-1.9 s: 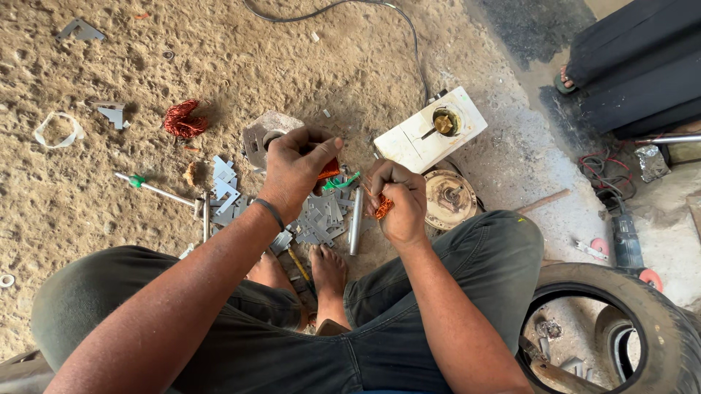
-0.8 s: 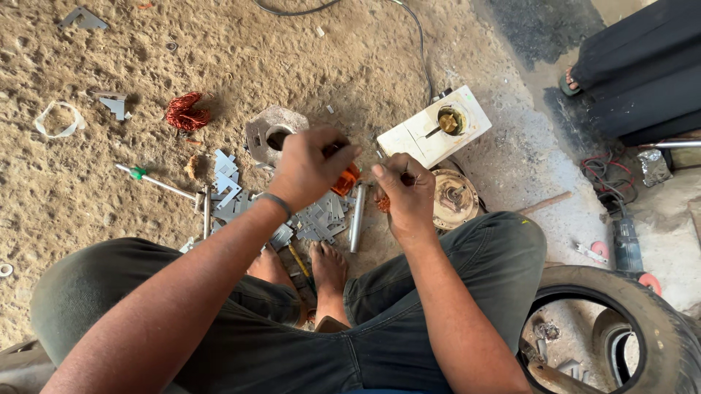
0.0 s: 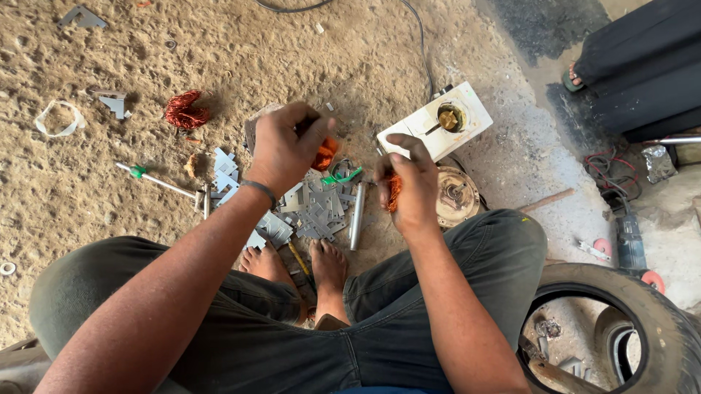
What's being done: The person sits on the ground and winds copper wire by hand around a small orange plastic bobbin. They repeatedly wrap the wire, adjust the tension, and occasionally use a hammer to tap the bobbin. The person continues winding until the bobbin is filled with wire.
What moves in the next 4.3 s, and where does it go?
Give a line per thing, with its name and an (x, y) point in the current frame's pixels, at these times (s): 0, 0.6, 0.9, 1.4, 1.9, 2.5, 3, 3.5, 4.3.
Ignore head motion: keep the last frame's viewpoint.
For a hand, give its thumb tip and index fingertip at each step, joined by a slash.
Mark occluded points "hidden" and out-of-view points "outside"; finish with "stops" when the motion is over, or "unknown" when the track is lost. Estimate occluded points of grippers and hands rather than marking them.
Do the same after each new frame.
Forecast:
orange copper-wound bobbin: (324, 152) (319, 144) (316, 138) (325, 159) (329, 156) (332, 151) (327, 150) (323, 160) (308, 153)
loose bundle of copper wire: (392, 190) (372, 209) (384, 203) (377, 195) (376, 208) (361, 205) (377, 201) (382, 188) (346, 211)
left hand: (332, 121)/(323, 128) (318, 113)/(307, 120) (309, 101)/(313, 120) (334, 124)/(330, 133) (331, 120)/(326, 130) (329, 118)/(327, 127) (328, 116)/(311, 124) (327, 127)/(315, 134) (307, 120)/(306, 138)
right hand: (386, 160)/(383, 141) (364, 189)/(361, 195) (374, 170)/(372, 174) (375, 164)/(368, 158) (363, 171)/(354, 161) (347, 173)/(349, 171) (373, 171)/(373, 169) (385, 157)/(388, 150) (346, 172)/(343, 168)

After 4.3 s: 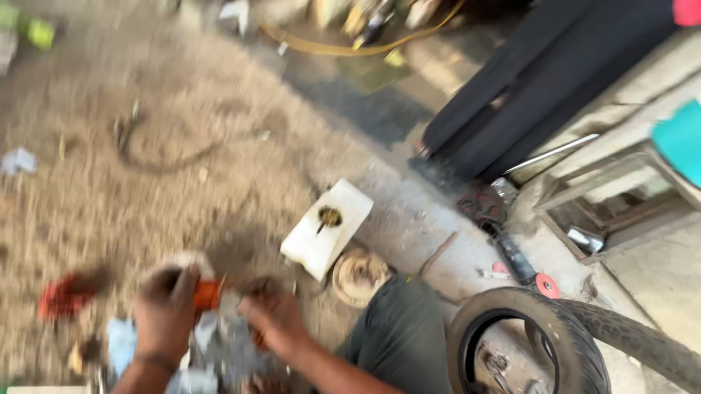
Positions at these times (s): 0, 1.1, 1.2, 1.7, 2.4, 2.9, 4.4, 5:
orange copper-wound bobbin: (207, 294) (224, 291) (218, 288) (221, 292) (240, 292) (239, 284) (262, 263) (269, 263)
loose bundle of copper wire: (260, 335) (309, 282) (305, 277) (292, 292) (276, 308) (272, 315) (284, 304) (283, 307)
left hand: (197, 265)/(203, 280) (222, 260)/(213, 267) (218, 259)/(211, 265) (228, 265)/(215, 268) (237, 266)/(237, 274) (233, 263)/(231, 265) (239, 267)/(234, 271) (226, 277)/(232, 259)
right hand: (248, 298)/(246, 295) (276, 282)/(282, 267) (275, 291)/(276, 271) (281, 264)/(275, 262) (265, 285)/(265, 278) (258, 285)/(255, 275) (269, 276)/(274, 259) (272, 281)/(277, 258)

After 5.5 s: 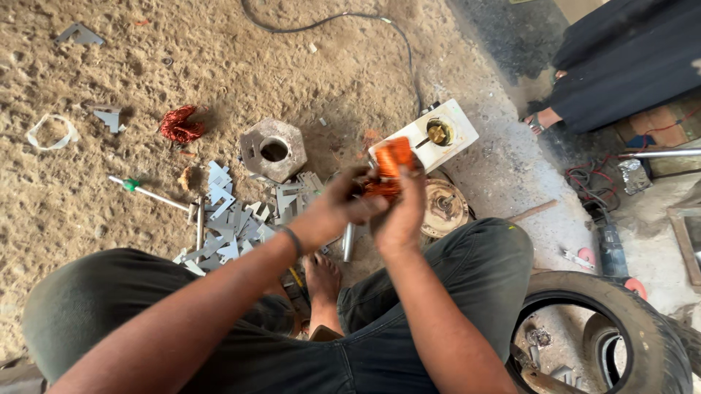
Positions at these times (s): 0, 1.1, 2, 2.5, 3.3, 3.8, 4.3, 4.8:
orange copper-wound bobbin: (394, 156) (373, 186) (384, 204) (323, 205) (360, 185) (360, 184) (365, 182) (356, 185)
loose bundle of copper wire: (380, 189) (305, 155) (317, 188) (263, 118) (318, 170) (308, 158) (298, 146) (296, 135)
left hand: (368, 193)/(365, 172) (311, 119)/(305, 127) (327, 162)/(327, 187) (289, 113)/(286, 127) (339, 190)/(329, 171) (340, 181)/(328, 174) (310, 145)/(305, 144) (320, 135)/(310, 132)
right hand: (405, 170)/(397, 159) (368, 179)/(372, 162) (382, 186)/(384, 182) (327, 210)/(326, 182) (340, 199)/(372, 146) (343, 190)/(348, 167) (353, 189)/(367, 159) (348, 192)/(356, 162)

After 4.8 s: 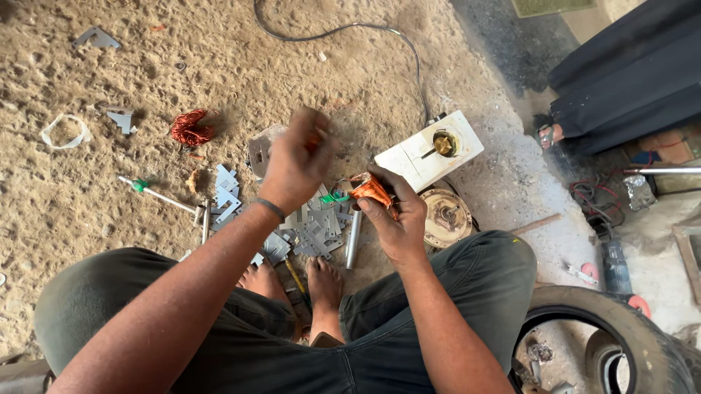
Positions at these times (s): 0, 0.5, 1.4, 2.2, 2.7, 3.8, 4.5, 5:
orange copper-wound bobbin: (371, 190) (377, 188) (372, 194) (370, 191) (364, 193) (380, 197) (369, 192) (388, 179)
loose bundle of copper wire: (313, 140) (339, 180) (334, 172) (336, 175) (337, 170) (331, 173) (329, 169) (308, 177)
left hand: (337, 141)/(327, 138) (347, 186)/(346, 174) (358, 185)/(356, 178) (354, 182)/(351, 178) (356, 174)/(340, 172) (361, 180)/(359, 181) (347, 170)/(349, 172) (325, 157)/(338, 161)
right hand: (363, 197)/(372, 168) (361, 195)/(373, 167) (347, 214)/(371, 157) (347, 211)/(375, 155) (349, 207)/(362, 183) (373, 216)/(372, 183) (357, 206)/(366, 174) (388, 187)/(382, 166)

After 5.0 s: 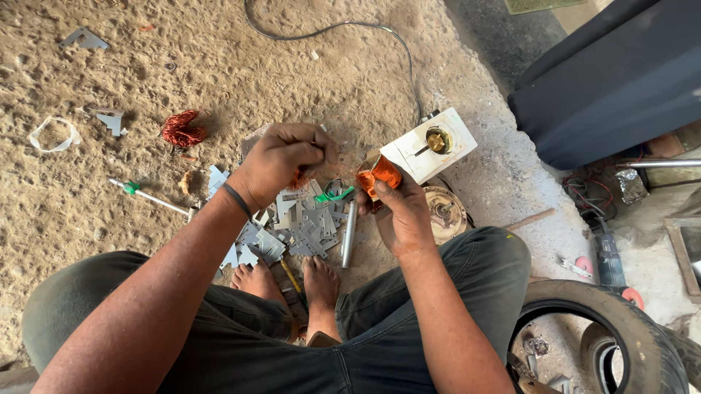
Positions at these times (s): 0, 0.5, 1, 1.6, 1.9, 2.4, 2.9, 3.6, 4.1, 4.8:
orange copper-wound bobbin: (380, 177) (387, 173) (380, 177) (370, 184) (376, 179) (365, 186) (374, 193) (374, 197) (372, 193) (379, 191)
loose bundle of copper wire: (299, 175) (290, 163) (326, 173) (308, 137) (329, 174) (321, 170) (318, 159) (320, 162) (320, 156) (330, 176)
left hand: (316, 154)/(329, 159) (299, 112)/(292, 136) (353, 192)/(338, 186) (326, 155)/(324, 151) (351, 188)/(342, 179) (334, 174)/(328, 172) (327, 169)/(345, 161) (348, 168)/(348, 171) (347, 162)/(343, 165) (350, 187)/(352, 179)
right hand: (380, 186)/(374, 165) (392, 178)/(385, 162) (382, 187)/(380, 164) (374, 192)/(368, 166) (372, 192)/(370, 171) (360, 199)/(366, 175) (380, 200)/(374, 179) (386, 198)/(372, 179) (378, 198)/(370, 181) (391, 197)/(383, 177)

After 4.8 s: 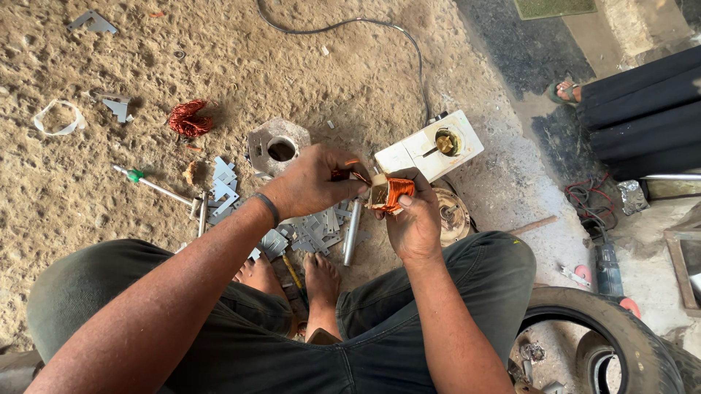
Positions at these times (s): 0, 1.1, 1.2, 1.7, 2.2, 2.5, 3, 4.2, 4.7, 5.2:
loose bundle of copper wire: (343, 174) (342, 177) (347, 172) (333, 166) (357, 177) (334, 188) (328, 199) (335, 176) hidden hidden
left hand: (363, 187)/(365, 178) (374, 197)/(366, 180) (381, 197)/(356, 182) (350, 176)/(347, 163) (348, 182)/(361, 176) (347, 170)/(356, 171) (357, 179)/(371, 175) (352, 142)/(354, 153) (368, 183)/(368, 165) (358, 172)/(354, 166)
right hand: (403, 200)/(395, 178) (399, 188)/(399, 174) (392, 190)/(395, 177) (406, 189)/(407, 171) (422, 183)/(405, 170) (421, 188)/(406, 171) (421, 193)/(412, 175) (399, 196)/(398, 180) (393, 195)/(397, 183) (380, 201)/(387, 188)

